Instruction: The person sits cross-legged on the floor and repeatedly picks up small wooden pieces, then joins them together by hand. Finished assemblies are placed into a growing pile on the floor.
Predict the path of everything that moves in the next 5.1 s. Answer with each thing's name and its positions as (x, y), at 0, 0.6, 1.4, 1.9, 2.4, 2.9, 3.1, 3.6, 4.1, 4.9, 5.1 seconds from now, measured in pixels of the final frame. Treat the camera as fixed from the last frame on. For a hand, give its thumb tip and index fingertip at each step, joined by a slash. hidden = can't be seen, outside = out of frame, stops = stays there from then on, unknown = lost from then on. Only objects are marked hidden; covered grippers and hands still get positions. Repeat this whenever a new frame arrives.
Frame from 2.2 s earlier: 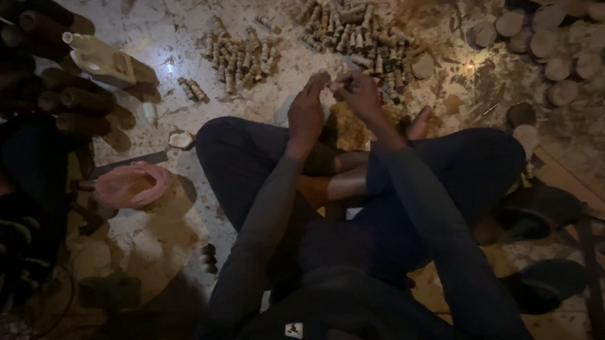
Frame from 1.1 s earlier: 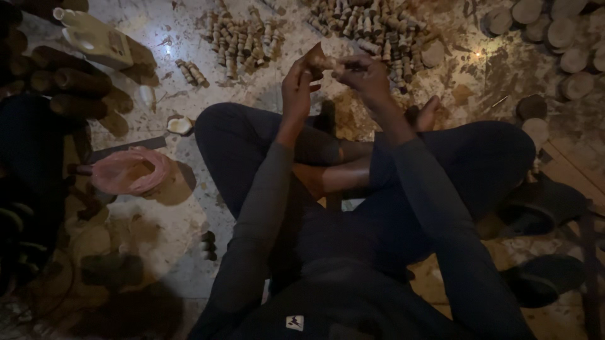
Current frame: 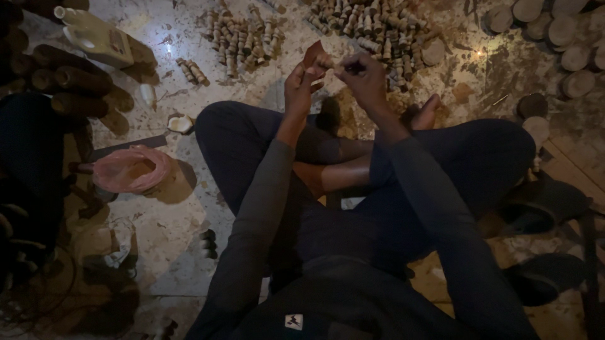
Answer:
small reddish-brown sandpaper piece: (314, 55) (314, 56) (330, 65) (328, 68) (322, 73) (323, 73) (325, 74) (324, 71) (317, 71) (318, 70) (311, 69)
turned wooden chess piece: (332, 64) (337, 56) (345, 63) (339, 66) (331, 73) (339, 72) (339, 73) (336, 72) (329, 75) (330, 75) (322, 80)
left hand: (314, 61)/(311, 49) (312, 60)/(314, 48) (336, 75)/(337, 53) (325, 67)/(332, 55) (315, 63)/(324, 62) (326, 69)/(321, 63) (327, 66)/(323, 72) (323, 64)/(321, 72) (312, 60)/(313, 68) (318, 57)/(311, 69) (311, 55)/(305, 70)
right hand: (332, 66)/(341, 63) (339, 58)/(346, 55) (347, 60)/(349, 53) (338, 63)/(340, 56) (328, 76)/(331, 67) (335, 70)/(335, 63) (334, 71)/(334, 63) (333, 72)/(334, 63) (326, 77)/(326, 69) (329, 77)/(327, 73) (325, 82)/(323, 74)

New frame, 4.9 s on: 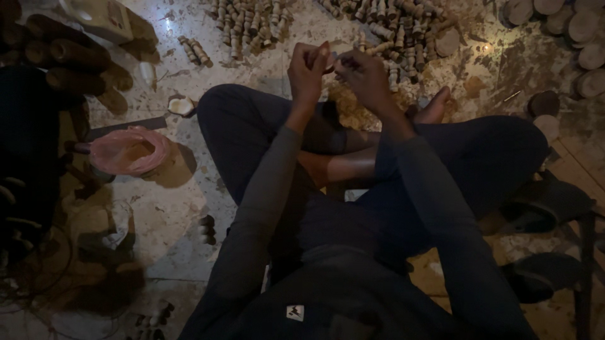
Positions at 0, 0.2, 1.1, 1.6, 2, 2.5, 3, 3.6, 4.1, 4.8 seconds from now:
small reddish-brown sandpaper piece: (326, 57) (318, 55) (326, 56) (326, 56) (310, 48) (329, 61) (327, 59) stops
left hand: (326, 43)/(318, 55) (320, 39)/(312, 55) (327, 43)/(319, 52) (324, 47)/(320, 52) (302, 39)/(304, 48) (331, 48)/(336, 48) (330, 47)/(331, 47) (326, 49)/(329, 46) (329, 51)/(330, 46) (325, 48)/(327, 49)

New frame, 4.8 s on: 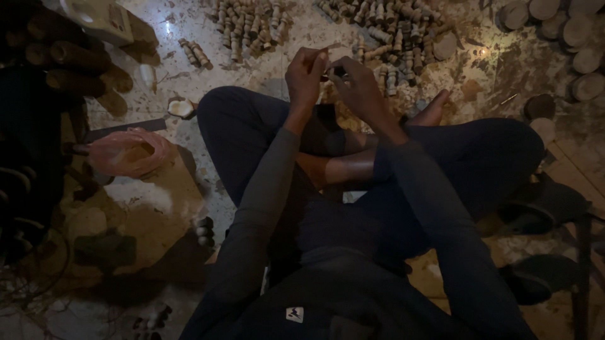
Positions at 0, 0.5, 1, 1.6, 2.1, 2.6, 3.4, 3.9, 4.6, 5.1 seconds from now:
small reddish-brown sandpaper piece: (323, 59) (322, 59) (316, 60) (318, 59) (330, 54) (326, 56) (337, 60) stops
turned wooden chess piece: (332, 70) (330, 71) (333, 66) (351, 64) (345, 62) (346, 60) (350, 67) stops
left hand: (324, 51)/(326, 52) (323, 49)/(324, 49) (315, 47)/(317, 48) (317, 49)/(308, 35) (322, 51)/(328, 38) (327, 53)/(319, 52) (333, 63)/(340, 44) (336, 60)/(339, 45) (333, 65)/(337, 50) (334, 71)/(344, 47)
right hand: (331, 76)/(333, 70) (330, 74)/(330, 70) (334, 64)/(337, 58) (340, 59)/(343, 60) (341, 60)/(340, 59) (343, 61)/(344, 50) (345, 62)/(347, 63) stops

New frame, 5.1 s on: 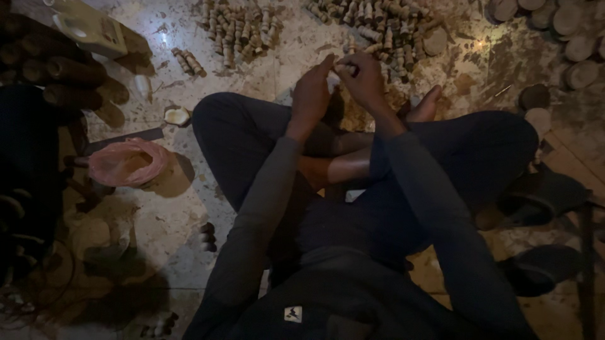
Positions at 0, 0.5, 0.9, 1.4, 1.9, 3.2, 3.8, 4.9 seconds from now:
small reddish-brown sandpaper piece: (330, 64) (328, 66) (327, 65) (317, 62) (318, 63) (325, 64) (329, 59) (324, 66)
turned wooden chess piece: (344, 69) (344, 65) (344, 64) (357, 43) (362, 43) (343, 64) (340, 65) (336, 55)
left hand: (327, 72)/(335, 47) (323, 70)/(333, 49) (328, 62)/(330, 46) (313, 56)/(314, 41) (313, 64)/(316, 46) (323, 59)/(326, 43) (324, 64)/(331, 45) (322, 62)/(322, 47)
right hand: (333, 61)/(338, 59) (332, 59)/(335, 58) (335, 59)/(338, 57) (348, 45)/(354, 44) (355, 48)/(365, 40) (340, 59)/(346, 57) (337, 64)/(339, 60) (343, 49)/(342, 47)

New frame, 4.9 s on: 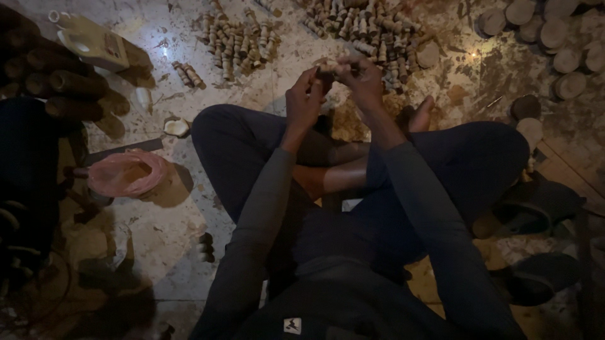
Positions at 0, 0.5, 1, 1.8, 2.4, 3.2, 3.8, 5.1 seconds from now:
small reddish-brown sandpaper piece: (320, 78) (320, 76) (333, 93) (343, 105) (343, 105) (336, 82) (332, 86) (335, 80)
turned wooden chess piece: (333, 68) (336, 72) (360, 69) hidden hidden hidden hidden hidden
turned wooden chess piece: (369, 61) (369, 61) (369, 61) (369, 61) (371, 59) (345, 84) (340, 86) (346, 81)
left hand: (319, 75)/(318, 60) (317, 77)/(321, 57) (335, 89)/(342, 79) (346, 108)/(347, 97) (343, 109)/(345, 99) (334, 83)/(338, 69) (328, 88)/(334, 73) (328, 89)/(332, 71)
right hand: (339, 62)/(338, 60) (332, 67)/(337, 65) (354, 63)/(357, 69) (379, 59)/(381, 56) (374, 72)/(372, 68) (344, 88)/(351, 91) (342, 91)/(338, 81) (343, 85)/(347, 70)

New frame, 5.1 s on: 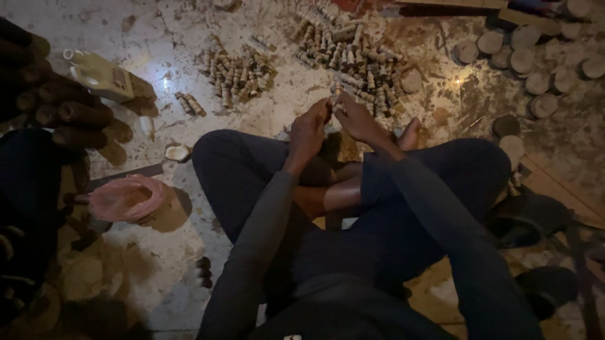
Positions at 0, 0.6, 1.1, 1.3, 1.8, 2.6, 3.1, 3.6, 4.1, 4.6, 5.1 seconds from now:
right hand: (336, 110)/(339, 97) (334, 109)/(338, 94) (333, 114)/(330, 93) (329, 114)/(328, 102) (332, 114)/(334, 112) (335, 112)/(336, 108) (336, 109)/(338, 106) (332, 107)/(332, 104) (331, 106)/(331, 96) (334, 94)/(335, 95) (334, 109)/(336, 103)

